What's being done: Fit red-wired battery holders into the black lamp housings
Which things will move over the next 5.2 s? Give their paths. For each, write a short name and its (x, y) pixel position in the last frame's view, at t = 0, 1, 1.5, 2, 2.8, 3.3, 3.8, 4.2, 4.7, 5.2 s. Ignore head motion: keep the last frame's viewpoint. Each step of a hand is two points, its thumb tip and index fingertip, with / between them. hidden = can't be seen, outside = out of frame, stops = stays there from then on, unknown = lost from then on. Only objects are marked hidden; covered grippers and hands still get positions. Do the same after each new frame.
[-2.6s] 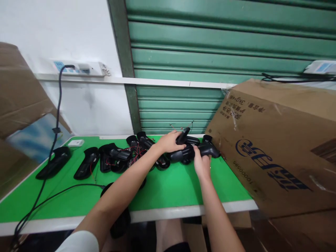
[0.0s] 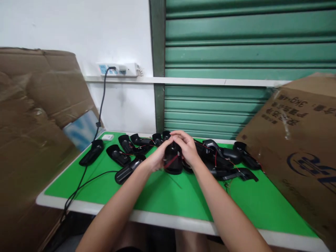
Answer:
black lamp housing with red wire: (173, 157) (169, 156) (170, 152) (167, 148) (168, 152) stops
left hand: (173, 141)/(178, 146) (176, 153)/(178, 150) (172, 143)/(176, 141) (167, 141)/(170, 138) (168, 143)/(173, 139) (167, 145)/(170, 138) stops
right hand: (174, 137)/(172, 134) (183, 145)/(186, 136) (178, 141)/(183, 144) (172, 148)/(167, 147) (171, 150)/(171, 138) (170, 151)/(170, 143) (171, 152)/(172, 152) stops

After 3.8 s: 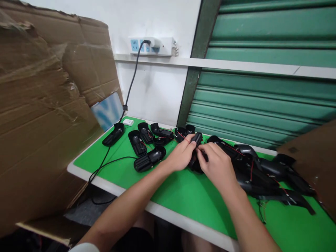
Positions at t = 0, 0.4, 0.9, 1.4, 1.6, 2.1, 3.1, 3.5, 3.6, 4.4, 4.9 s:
left hand: (195, 141)/(198, 136) (193, 142)/(198, 136) (195, 142)/(201, 136) (192, 142)/(200, 135) (195, 144)/(202, 135) (193, 143)/(199, 135) (192, 144)/(198, 135) (193, 145)/(200, 137) (193, 145)/(201, 137) (195, 147)/(202, 135) (200, 150)/(202, 133)
right hand: (198, 150)/(199, 151) (199, 151)/(198, 153) (199, 149)/(198, 151) (199, 149)/(197, 150) (199, 148)/(197, 150) (200, 149)/(198, 150) (200, 150)/(197, 151) (198, 151)/(195, 151) (199, 151)/(195, 151) (199, 150)/(196, 151) (205, 150)/(206, 128)

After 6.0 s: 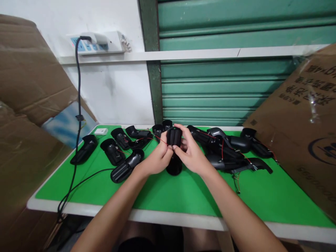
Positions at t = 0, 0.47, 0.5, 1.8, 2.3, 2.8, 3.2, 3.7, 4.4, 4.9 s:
black lamp housing with red wire: (174, 143) (162, 137) (160, 137) (137, 170) (130, 177) (256, 220) (309, 210) (281, 194) stops
black lamp housing with red wire: (256, 143) (256, 143) (256, 143) (256, 143) (256, 143) (256, 143) (256, 143) (257, 138) (244, 112) (176, 145)
black lamp housing with red wire: hidden hidden hidden hidden hidden hidden hidden (239, 158) (220, 153) (220, 153)
black lamp housing with red wire: (218, 137) (218, 137) (218, 137) (218, 137) (218, 137) (218, 137) (218, 137) (207, 132) hidden hidden
black lamp housing with red wire: (174, 167) (174, 167) (174, 167) (181, 155) (164, 158) (161, 161) stops
black lamp housing with red wire: (226, 164) (226, 164) (226, 164) (226, 164) (226, 164) (226, 164) (214, 162) (215, 163) (193, 164) (193, 164)
left hand: (173, 146)/(174, 130) (164, 134)/(161, 122) (163, 133)/(160, 120) (138, 164)/(140, 156) (133, 165)/(134, 152) (244, 208)/(236, 192) (271, 182)/(267, 158) (244, 170)/(232, 150) (215, 137)/(216, 137) (177, 135)/(184, 138)
right hand: (173, 146)/(173, 125) (186, 135)/(190, 118) (188, 134)/(191, 119) (189, 148)/(190, 153) (170, 164)/(170, 164) (252, 214)/(234, 182) (288, 191)/(287, 203) (248, 146)/(257, 140) (235, 124)/(235, 108) (187, 139)/(180, 119)

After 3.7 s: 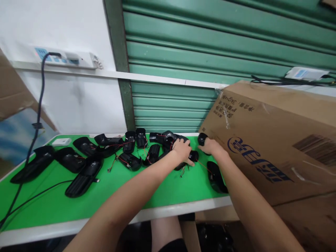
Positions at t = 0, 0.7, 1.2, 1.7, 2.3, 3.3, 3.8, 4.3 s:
black lamp housing with red wire: (204, 141) (187, 122) (142, 149) stops
black lamp housing with red wire: (191, 156) (170, 150) stops
black lamp housing with red wire: (177, 162) (157, 163) stops
left hand: (195, 165)/(190, 151) (170, 140)/(173, 140) (143, 141)/(151, 143) (144, 142)/(150, 138) (145, 139)/(151, 142) (143, 139)/(149, 135) stops
right hand: (200, 147)/(206, 142) (183, 130)/(186, 119) (152, 143)/(146, 128) (154, 137)/(156, 138) (147, 135)/(154, 134) (146, 148)/(144, 130) (147, 146)/(146, 132) (147, 147)/(144, 138)

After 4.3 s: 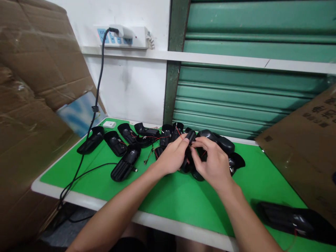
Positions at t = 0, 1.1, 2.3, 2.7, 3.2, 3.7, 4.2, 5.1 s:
black lamp housing with red wire: (187, 148) (192, 144) (195, 147) (200, 150) (277, 176) hidden hidden (280, 183)
black lamp housing with red wire: (235, 163) (235, 163) (235, 163) (235, 163) (235, 163) (247, 172) hidden (200, 159)
left hand: (189, 138)/(192, 135) (189, 139)/(195, 130) (194, 147)/(196, 138) (200, 149)/(197, 131) (197, 147)/(203, 154) (195, 146)/(198, 153) (191, 139)/(203, 162) (192, 150)/(200, 142)
right hand: (194, 149)/(194, 138) (195, 146)/(201, 131) (194, 150)/(200, 124) (202, 143)/(201, 126) (269, 165)/(267, 167) (252, 156)/(243, 153) (221, 137)/(206, 137) (203, 132)/(200, 133)

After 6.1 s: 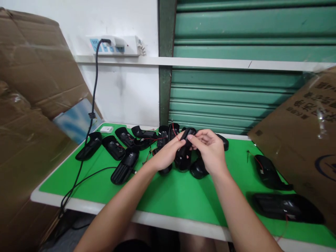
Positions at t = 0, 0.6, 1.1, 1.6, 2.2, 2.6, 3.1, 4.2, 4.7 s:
black lamp housing with red wire: (185, 149) (179, 146) (179, 148) (180, 149) (175, 149) (183, 147) (184, 146) (195, 145) (193, 146)
left hand: (188, 139)/(192, 131) (178, 134)/(182, 128) (181, 136)/(186, 128) (182, 138)/(187, 129) (177, 136)/(184, 130) (180, 146)/(181, 130) (177, 141)/(185, 129) (183, 142)/(185, 127) (183, 143)/(185, 129)
right hand: (188, 136)/(195, 137) (184, 143)/(177, 139) (185, 146)/(185, 128) (186, 146)/(183, 131) (184, 146)/(181, 142) (186, 148)/(182, 150) (184, 145)/(188, 139) (186, 145)/(190, 122) (185, 144)/(187, 123)

